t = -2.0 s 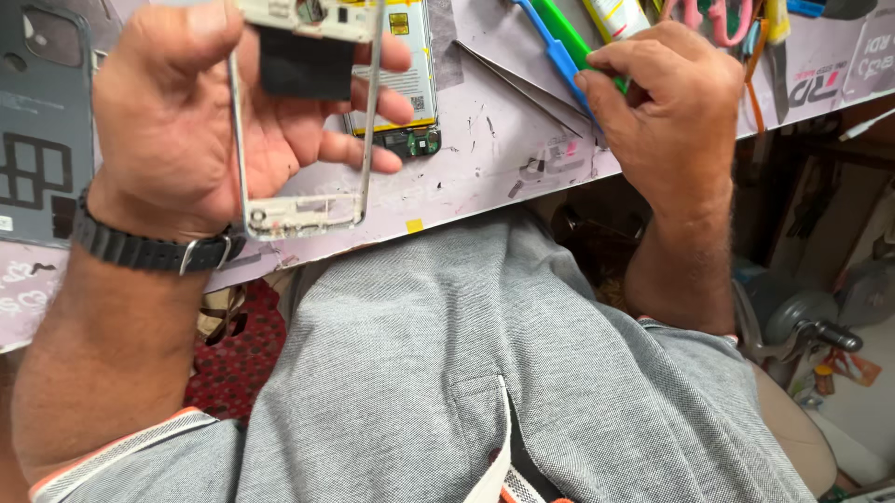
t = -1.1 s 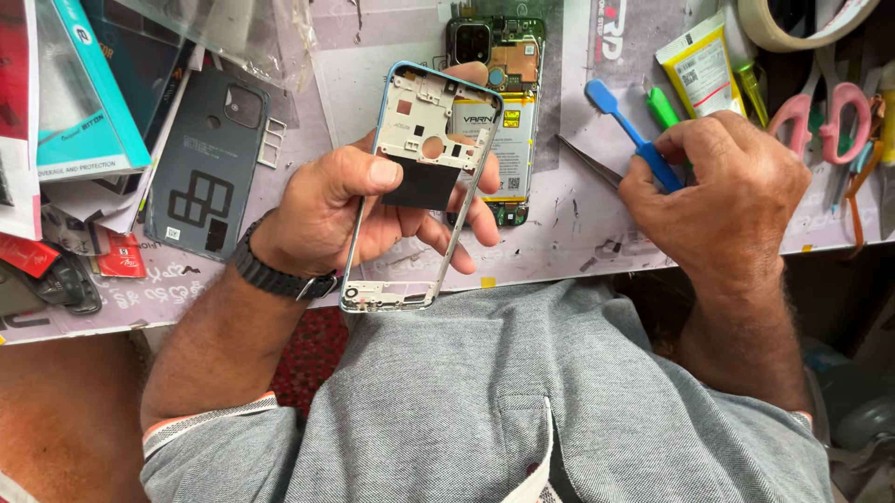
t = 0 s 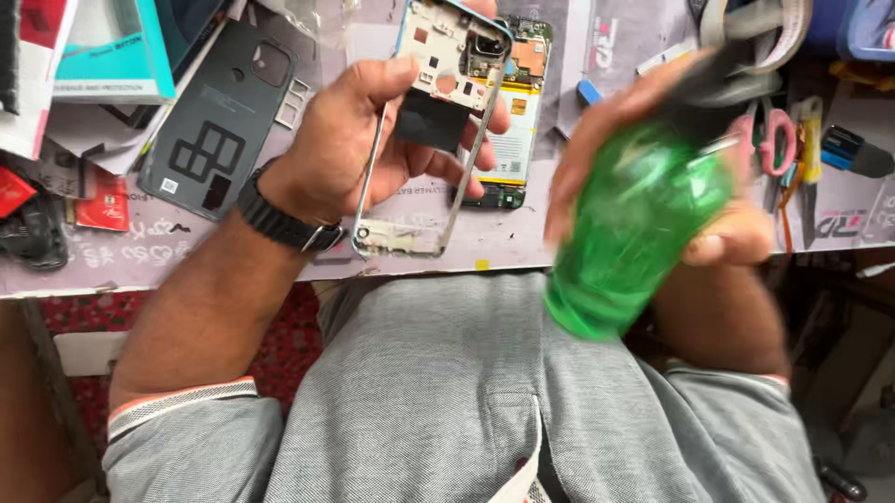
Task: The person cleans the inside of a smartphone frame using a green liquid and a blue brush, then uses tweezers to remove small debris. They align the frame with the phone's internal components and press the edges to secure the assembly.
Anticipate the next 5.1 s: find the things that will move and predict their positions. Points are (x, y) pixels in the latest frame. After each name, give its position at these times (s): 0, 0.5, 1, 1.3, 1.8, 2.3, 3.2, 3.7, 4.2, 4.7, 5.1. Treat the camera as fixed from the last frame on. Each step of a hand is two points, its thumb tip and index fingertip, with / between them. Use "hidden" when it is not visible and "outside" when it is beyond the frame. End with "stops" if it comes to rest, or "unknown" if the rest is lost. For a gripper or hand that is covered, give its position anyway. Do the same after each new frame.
smartphone mid-frame with blue edges: (429, 129) (446, 140) (456, 120) (491, 111) (472, 48) (460, 33) (464, 89) (438, 74) (422, 56) (410, 58) (418, 55)
green spray bottle: (643, 210) (625, 228) (639, 229) (647, 222) (666, 102) outside (631, 106) (657, 118) (648, 170) (547, 233) (537, 225)
left hand: (406, 55)/(486, 74) (427, 68)/(508, 84) (434, 57)/(496, 93) (463, 52)/(528, 83) outside outside outside outside outside/(478, 6) outside/(473, 29) outside/(478, 37)
right hand: (714, 241)/(639, 89) (697, 189)/(600, 63) (623, 280)/(714, 201) (616, 270)/(691, 194) unknown

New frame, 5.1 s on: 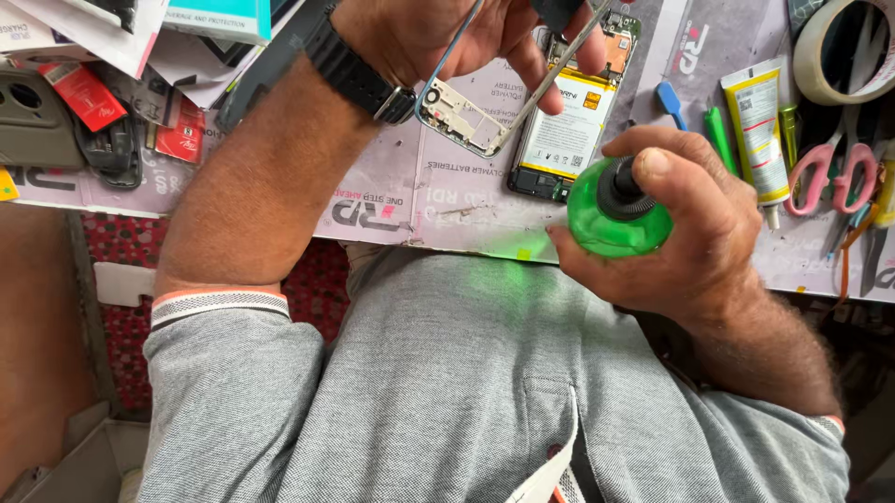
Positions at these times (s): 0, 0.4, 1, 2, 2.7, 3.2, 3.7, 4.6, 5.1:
smartphone mid-frame with blue edges: (517, 31) (509, 32) (500, 45) (552, 39) (564, 72) (563, 66) (558, 62) (516, 36) (513, 40)
green spray bottle: (618, 212) (622, 210) (617, 218) hidden hidden hidden hidden outside outside
blue toothbrush: (678, 117) (678, 117) (678, 117) (678, 117) (678, 58) (692, 68) (683, 34) outside outside
left hand: outside/(575, 23) outside/(577, 21) outside/(557, 24) outside/(603, 30) outside outside outside outside (528, 45)/outside
right hand: (555, 221)/(646, 155) (556, 219)/(641, 153) (575, 222)/(627, 154) (738, 143)/(753, 146) (676, 91)/(709, 45) (693, 89)/(719, 45) (719, 63)/(722, 42) (651, 35)/outside outside

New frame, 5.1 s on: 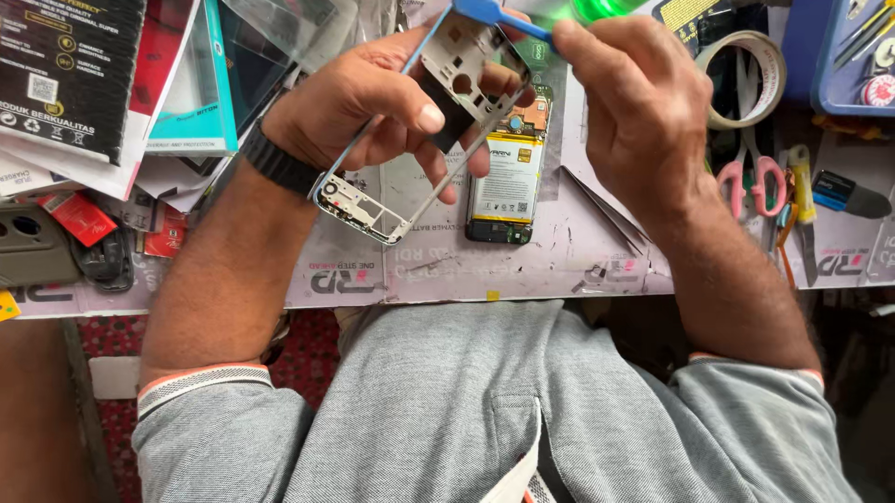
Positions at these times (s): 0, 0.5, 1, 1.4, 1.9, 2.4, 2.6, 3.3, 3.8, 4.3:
smartphone mid-frame with blue edges: (427, 123) (429, 127) (426, 121) (454, 128) (504, 90) (517, 63) (497, 62) outside (515, 44) (456, 119)
green spray bottle: (604, 7) (604, 7) (604, 7) (604, 7) (604, 7) (604, 7) (604, 7) (604, 7) outside hidden
blue toothbrush: (545, 35) (517, 63) (518, 45) (549, 74) (582, 10) (596, 15) (597, 15) outside outside hidden
left hand: (433, 127)/(515, 32) (429, 122)/(508, 37) (431, 117)/(509, 36) (463, 125)/(534, 36) (541, 224)/(597, 32) unknown
right hand: (576, 52)/(562, 22) (552, 82)/(538, 63) (544, 66)/(545, 37) (554, 89)/(559, 63) (569, 68)/(574, 41) (575, 49)/(585, 28) (568, 25)/(580, 4) outside (565, 1)/outside (524, 35)/(534, 14)

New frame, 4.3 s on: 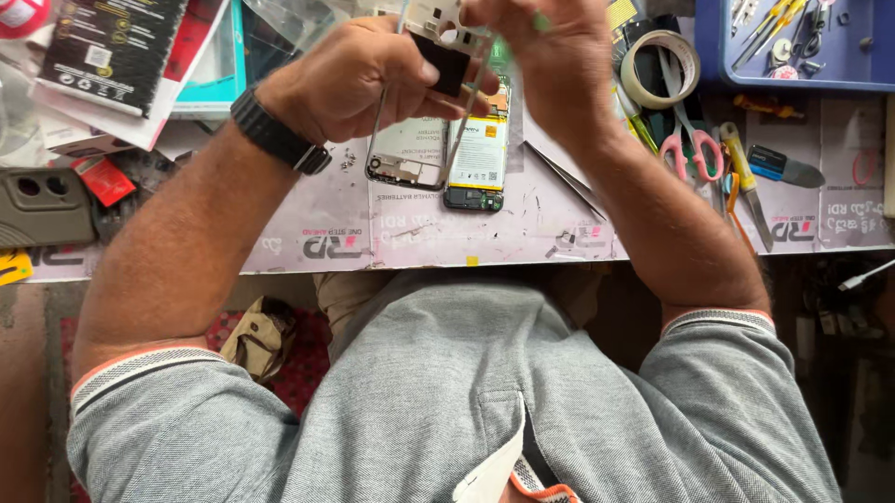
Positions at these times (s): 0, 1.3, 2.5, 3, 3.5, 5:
smartphone mid-frame with blue edges: (431, 77) (397, 87) (388, 91) (390, 104) (391, 115) hidden
blue toothbrush: hidden (498, 31) (486, 36) (478, 91) (422, 156) (461, 153)
left hand: (425, 71)/(475, 50) (418, 74)/(460, 25) (394, 15)/(442, 46) unknown
right hand: outside (535, 42)/(519, 24) (521, 65)/(512, 42) (494, 113)/(477, 96) (449, 168)/(432, 144) (480, 160)/(466, 147)

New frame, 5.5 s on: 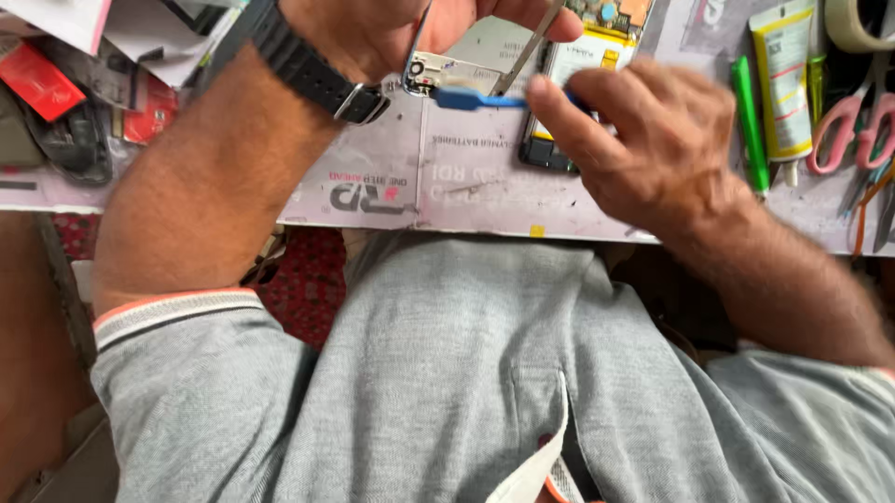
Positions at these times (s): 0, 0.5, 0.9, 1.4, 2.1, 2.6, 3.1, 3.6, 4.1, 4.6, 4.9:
smartphone mid-frame with blue edges: (478, 25) outside outside outside outside outside outside outside (580, 19) (623, 14) (615, 18)
blue toothbrush: (524, 102) (550, 42) (594, 0) outside (627, 13) (739, 83) (751, 71) stops
left hand: (476, 19)/(471, 51) outside outside outside unknown
right hand: (564, 104)/(533, 86) (595, 52)/(557, 16) (625, 20)/outside outside (637, 35)/(631, 12) (723, 92)/(750, 64) (579, 103)/(565, 83) (610, 105)/(628, 88) (616, 109)/(637, 95) (626, 77)/(625, 26) (615, 79)/(614, 20)

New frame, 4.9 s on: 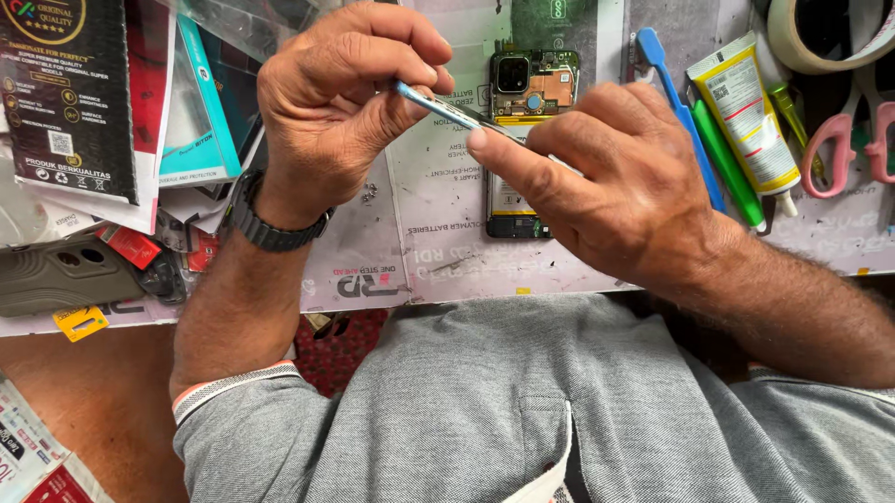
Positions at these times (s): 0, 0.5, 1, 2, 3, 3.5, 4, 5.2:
smartphone mid-frame with blue edges: (489, 131) (484, 136) (513, 122) (515, 133) (543, 129) (543, 111) (555, 112) (513, 133)
open phone body with battery: (529, 131) (529, 131) (529, 131) (529, 131) (529, 131) (529, 131) (555, 127) (508, 136)
left hand: (431, 103)/(428, 76) (422, 88)/(420, 68) (416, 110)/(437, 52) (399, 56)/(437, 64) (456, 95)/(462, 101) (468, 155)/(473, 114) (483, 199)/(492, 134) (508, 170)/(504, 126)
right hand: (514, 170)/(477, 141) (525, 176)/(519, 159) (610, 106)/(601, 87) (541, 115)/(528, 123) (580, 218)/(576, 151) (522, 175)/(575, 124) (524, 172)/(584, 123) (562, 210)/(585, 139)

